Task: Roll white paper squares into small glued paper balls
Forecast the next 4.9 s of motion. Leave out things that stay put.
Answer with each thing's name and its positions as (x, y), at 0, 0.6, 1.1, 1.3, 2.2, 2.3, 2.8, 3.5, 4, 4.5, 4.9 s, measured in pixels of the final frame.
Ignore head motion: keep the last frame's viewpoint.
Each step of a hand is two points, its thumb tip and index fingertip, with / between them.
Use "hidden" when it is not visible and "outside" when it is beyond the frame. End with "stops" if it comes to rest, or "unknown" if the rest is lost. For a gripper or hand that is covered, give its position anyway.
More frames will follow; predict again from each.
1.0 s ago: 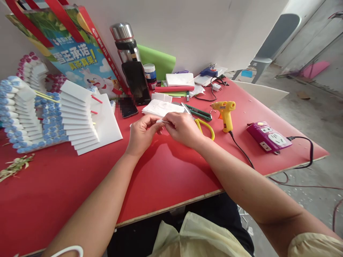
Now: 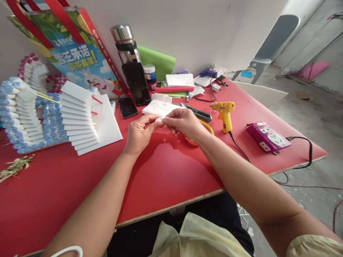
left hand: (163, 122)/(163, 119) (163, 122)/(163, 119) (165, 124)/(165, 120) (162, 122)/(162, 118) (163, 122)/(162, 120) (164, 122)/(162, 119) (164, 123)/(163, 120) (165, 127)/(162, 126) (165, 128)/(162, 126) (165, 128)/(164, 126) (164, 126)/(167, 122)
right hand: (163, 120)/(167, 122) (164, 119)/(166, 120) (164, 121)/(168, 122) (163, 122)/(167, 122) (165, 121)/(166, 124) (165, 121)/(167, 124) (167, 123)/(165, 125) (165, 124)/(162, 128) (164, 126)/(161, 129) (162, 127)/(161, 130) (164, 124)/(165, 127)

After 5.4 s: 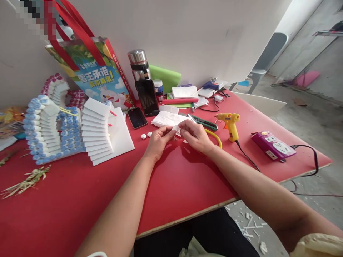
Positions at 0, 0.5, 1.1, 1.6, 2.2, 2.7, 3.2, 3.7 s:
small white paper wad: (177, 129) (177, 129) (173, 131) (169, 132) (165, 129) stops
yellow hot glue gun: (230, 124) (230, 124) (230, 124) (237, 114) (202, 112) (192, 126) stops
left hand: (177, 131)/(178, 130) (177, 131)/(177, 131) (173, 132)/(171, 135) (170, 132)/(170, 132) (167, 130)/(165, 131) (165, 129)/(164, 131) (166, 130)/(165, 131) (169, 131)/(167, 132)
right hand: (182, 132)/(179, 131) (183, 126)/(184, 131) (235, 131)/(244, 135) (227, 123)/(229, 123) (198, 122)/(195, 121) (186, 130)/(197, 142) (185, 133)/(201, 140) (185, 134)/(201, 139)

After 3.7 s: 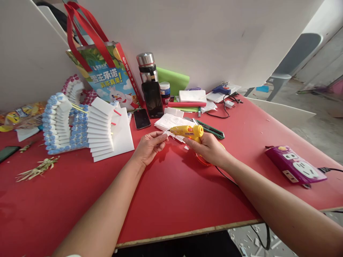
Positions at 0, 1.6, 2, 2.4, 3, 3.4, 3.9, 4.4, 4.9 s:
yellow hot glue gun: (191, 134) (194, 132) (215, 120) (223, 124) (237, 132) stops
right hand: (184, 140)/(202, 148) (186, 138)/(201, 149) (205, 123)/(210, 136) unknown

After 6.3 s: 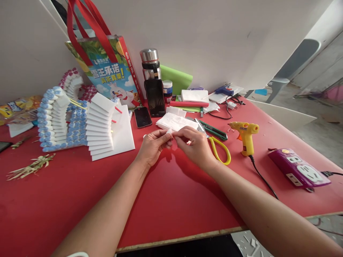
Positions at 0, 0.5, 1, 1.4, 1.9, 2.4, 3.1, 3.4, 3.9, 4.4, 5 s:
right hand: (178, 138)/(173, 138) (177, 136)/(175, 132) (177, 137)/(175, 136) (176, 137)/(176, 136) (176, 137)/(177, 138) (177, 136)/(176, 137) (178, 136)/(175, 137) (178, 136)/(177, 137) (176, 137)/(178, 139) (177, 138)/(178, 140) (180, 136)/(172, 130)

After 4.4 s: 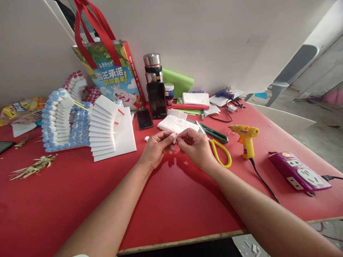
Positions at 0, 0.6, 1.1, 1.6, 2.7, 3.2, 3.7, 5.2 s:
yellow hot glue gun: (246, 137) (246, 137) (246, 137) (246, 137) (246, 137) (246, 137) (256, 133) (197, 140)
left hand: (176, 137)/(177, 136) (174, 136)/(176, 135) (175, 137)/(176, 134) (176, 138)/(177, 135) (175, 137)/(176, 135) (174, 137)/(176, 136) (175, 137)/(175, 137) (170, 134)/(167, 133)
right hand: (179, 141)/(180, 143) (182, 138)/(174, 132) (178, 137)/(176, 137) (179, 138)/(179, 140) (186, 134)/(183, 137) (246, 148)/(265, 161) (241, 137)/(241, 136) (188, 143)/(191, 153)

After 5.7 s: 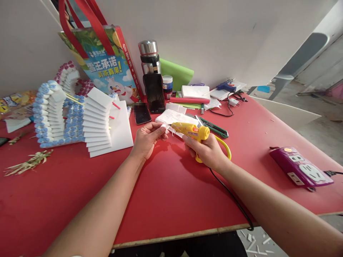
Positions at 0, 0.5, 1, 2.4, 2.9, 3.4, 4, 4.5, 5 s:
yellow hot glue gun: (194, 133) (193, 134) (193, 134) (193, 134) (230, 121) (246, 125) (247, 125) (247, 130) (247, 130)
right hand: (185, 137)/(191, 150) (184, 137)/(192, 151) (184, 138)/(192, 152) (184, 138)/(193, 152) (220, 123)/(218, 130) (234, 125)/(238, 133) (237, 133)/(245, 136) (254, 143)/(274, 116) (178, 131)/(169, 124)

